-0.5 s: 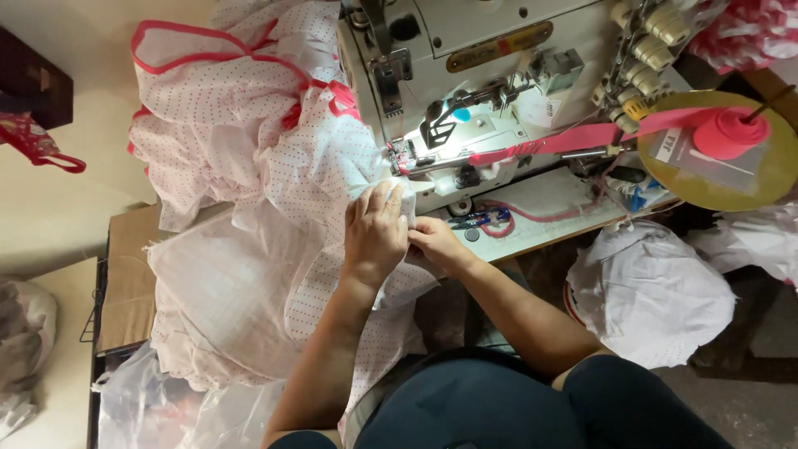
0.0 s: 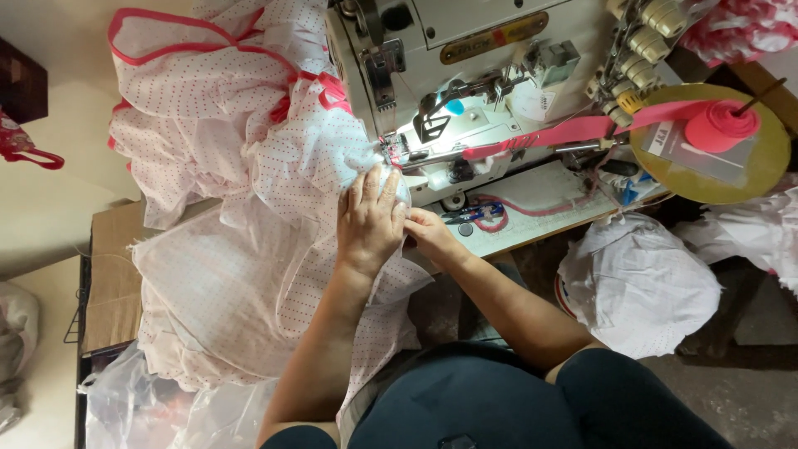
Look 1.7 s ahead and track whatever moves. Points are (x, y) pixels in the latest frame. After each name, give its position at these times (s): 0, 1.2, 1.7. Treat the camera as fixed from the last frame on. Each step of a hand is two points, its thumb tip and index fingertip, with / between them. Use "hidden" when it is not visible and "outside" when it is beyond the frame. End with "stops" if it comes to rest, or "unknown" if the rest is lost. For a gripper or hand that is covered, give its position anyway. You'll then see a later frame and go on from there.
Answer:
white polka-dot fabric piece: (342, 249) (376, 253) (395, 237)
left hand: (402, 204)/(396, 171) (399, 206)/(408, 186) (384, 278)/(388, 266)
right hand: (397, 222)/(395, 226) (407, 245)/(402, 247) (419, 201)/(417, 210)

